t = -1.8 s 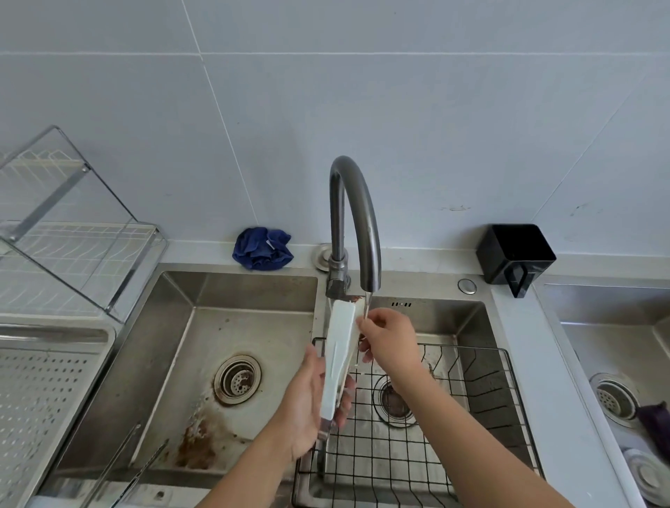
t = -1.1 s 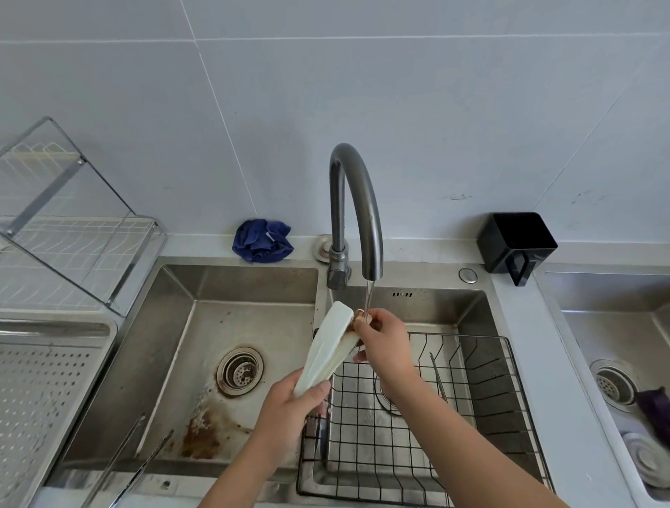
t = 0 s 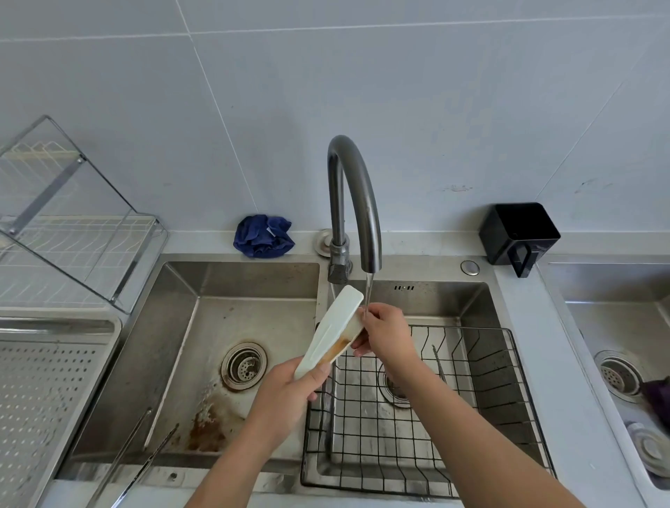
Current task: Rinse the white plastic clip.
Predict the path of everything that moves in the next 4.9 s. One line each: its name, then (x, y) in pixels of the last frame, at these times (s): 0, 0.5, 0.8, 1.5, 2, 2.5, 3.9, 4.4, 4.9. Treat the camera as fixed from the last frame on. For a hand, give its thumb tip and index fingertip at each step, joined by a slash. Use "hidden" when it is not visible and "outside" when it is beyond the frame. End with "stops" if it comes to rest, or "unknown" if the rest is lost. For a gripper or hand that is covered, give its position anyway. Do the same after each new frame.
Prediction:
white plastic tongs: (329, 337) (322, 340) (326, 336) (328, 333) (326, 338) (337, 333) (334, 352) (334, 348) (343, 340)
left hand: (327, 361)/(334, 358) (314, 362)/(310, 383) (321, 360)/(328, 369) (327, 356)/(330, 367) (326, 354)/(339, 349) (333, 357)/(344, 346) (352, 370)/(355, 387) (354, 364)/(349, 380) (326, 331)/(333, 336)
right hand: (364, 314)/(354, 327) (365, 328)/(351, 330) (357, 324)/(349, 326) (365, 317)/(355, 316) (360, 314)/(359, 305) (381, 297)/(367, 301) (362, 284)/(357, 310) (367, 281)/(348, 303) (360, 284)/(359, 286)

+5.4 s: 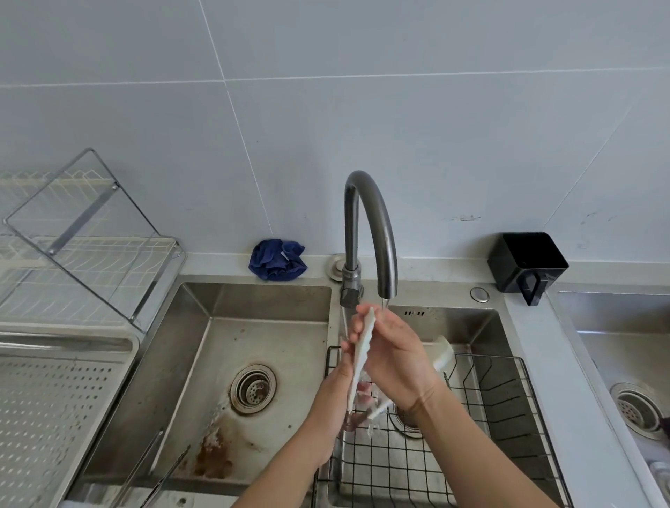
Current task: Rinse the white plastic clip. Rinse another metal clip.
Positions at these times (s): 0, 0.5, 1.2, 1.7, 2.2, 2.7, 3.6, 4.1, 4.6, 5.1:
white plastic tongs: (368, 372) (407, 371) (390, 330) (382, 347) (338, 319) (363, 312) (423, 385) (469, 424) (477, 418) (477, 418)
left hand: (352, 350)/(376, 370) (366, 354)/(389, 356) (369, 305)/(398, 319) (363, 334)/(383, 345) (320, 325)/(327, 324) (373, 335)/(379, 332) (361, 429)/(358, 391) (360, 434)/(356, 397) (351, 448)/(351, 412) (238, 465)/(233, 424)
right hand: (368, 311)/(350, 311) (363, 340)/(368, 296) (404, 326)/(407, 323) (406, 325)/(393, 335) (362, 296)/(348, 318) (360, 353)/(369, 328) (416, 419)/(440, 381) (460, 446)/(507, 423) (388, 443)/(396, 417) (384, 453)/(394, 428)

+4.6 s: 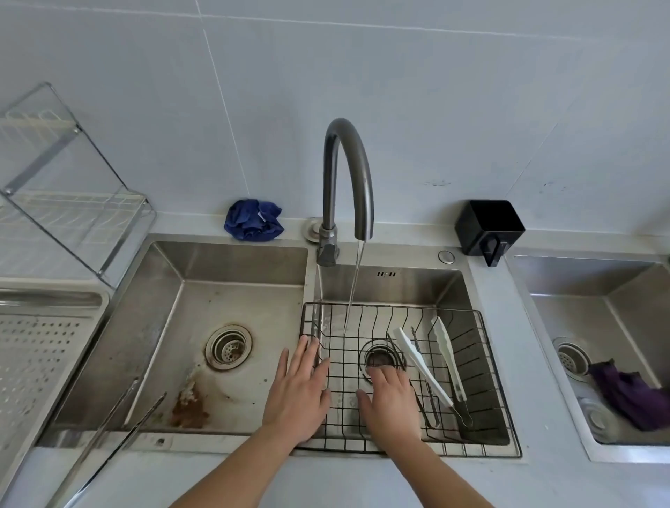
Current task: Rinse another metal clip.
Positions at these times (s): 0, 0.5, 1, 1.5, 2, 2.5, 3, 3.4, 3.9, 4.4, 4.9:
metal tongs: (105, 444) (105, 444) (105, 450) (121, 426) (250, 362) (316, 344) (322, 344) (322, 344) (323, 338) stops
left hand: (325, 391)/(326, 361) (217, 407)/(211, 370) (157, 436)/(104, 433) (155, 422)/(122, 423) (287, 352)/(256, 335) (333, 347)/(316, 322) (327, 353)/(330, 358) (327, 356)/(324, 365) (323, 351)/(324, 352) (323, 330)/(334, 335) (327, 322)/(341, 325)
right hand: (359, 385)/(367, 364) (355, 396)/(364, 375) (355, 396)/(363, 375) (358, 397)/(365, 374) (353, 380)/(360, 369) (333, 320)/(329, 335) (347, 294)/(337, 306) (348, 298)/(338, 303) (353, 287)/(344, 298) (355, 276)/(345, 285) (355, 271)/(346, 289)

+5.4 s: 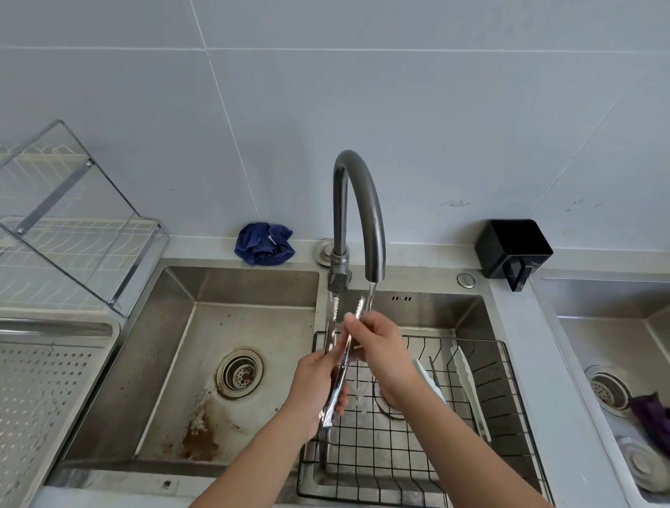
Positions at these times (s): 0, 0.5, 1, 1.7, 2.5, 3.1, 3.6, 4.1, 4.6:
metal tongs: (337, 364) (345, 360) (339, 360) (352, 361) (360, 356) (360, 354) (332, 356) (333, 355) (338, 348)
left hand: (342, 341)/(347, 364) (337, 340)/(345, 359) (325, 328)/(345, 342) (342, 324)/(378, 333) (363, 320)/(368, 324) (369, 363)/(373, 343) (337, 371)/(346, 364) (337, 369)/(341, 353) (342, 362)/(349, 361)
right hand: (345, 315)/(342, 330) (389, 302)/(382, 328) (358, 308)/(354, 324) (348, 345)/(348, 347) (371, 327)/(367, 326) (384, 319)/(380, 312) (363, 315)/(352, 321) (365, 306)/(356, 316) (369, 312)/(363, 302)

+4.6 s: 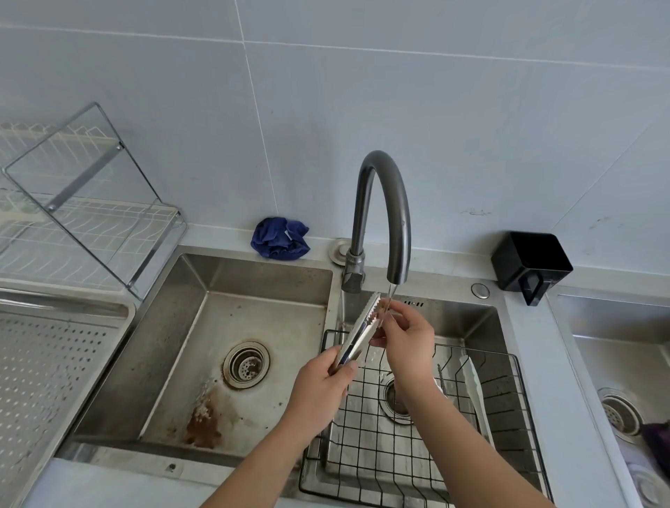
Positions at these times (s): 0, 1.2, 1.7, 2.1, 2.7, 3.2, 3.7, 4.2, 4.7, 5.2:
metal tongs: (350, 348) (331, 360) (333, 352) (341, 353) (368, 343) (367, 340) (361, 351) (372, 354) (396, 360) (373, 358)
left hand: (354, 362)/(361, 361) (335, 370)/(341, 371) (334, 362)/(338, 368) (345, 367)/(350, 368) (364, 318)/(373, 326) (374, 315)/(386, 317) (354, 325)/(370, 343) (376, 326)/(386, 338) (382, 303)/(392, 302) (345, 307)/(355, 307)
right hand: (383, 314)/(378, 303) (368, 326)/(356, 327) (362, 321)/(352, 322) (373, 314)/(364, 322) (388, 294)/(380, 315) (372, 295)/(362, 303) (395, 321)/(393, 312) (383, 322)/(377, 336) (389, 317)/(382, 330) (360, 299)/(358, 325)

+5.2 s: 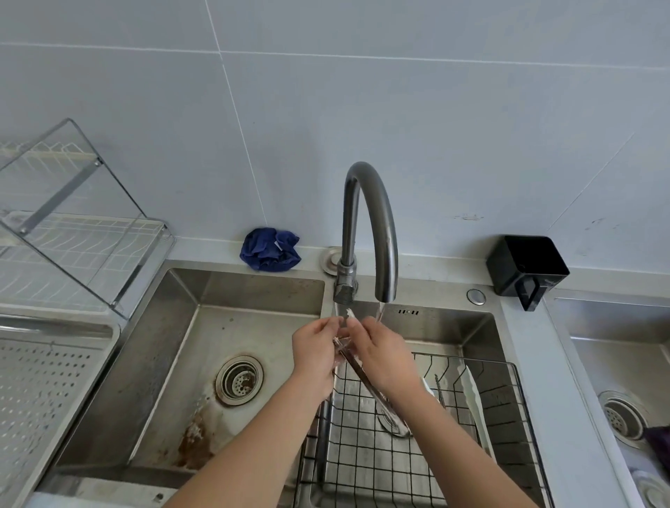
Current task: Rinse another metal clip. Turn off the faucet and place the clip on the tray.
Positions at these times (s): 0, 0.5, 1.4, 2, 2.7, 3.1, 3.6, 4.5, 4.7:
white plastic tongs: (472, 406) (472, 406) (472, 406) (472, 406) (472, 406) (472, 406) (472, 406) (474, 431) (477, 432)
metal tongs: (365, 375) (371, 344) (394, 392) (387, 425) (390, 423) (390, 423) (390, 423) (389, 422) (383, 423)
left hand: (336, 321)/(347, 321) (319, 313)/(338, 316) (337, 409)/(331, 363) (340, 372)/(330, 339) (338, 407)/(330, 365) (338, 411)/(329, 368) (341, 408)/(331, 363) (418, 436)/(364, 384) (405, 438)/(362, 385)
right hand: (350, 314)/(350, 340) (355, 336)/(356, 340) (386, 386)/(387, 386) (385, 421)/(387, 411) (338, 289)/(349, 306) (340, 274)/(356, 295) (350, 290)/(359, 305) (441, 462)/(443, 454) (457, 466)/(446, 458)

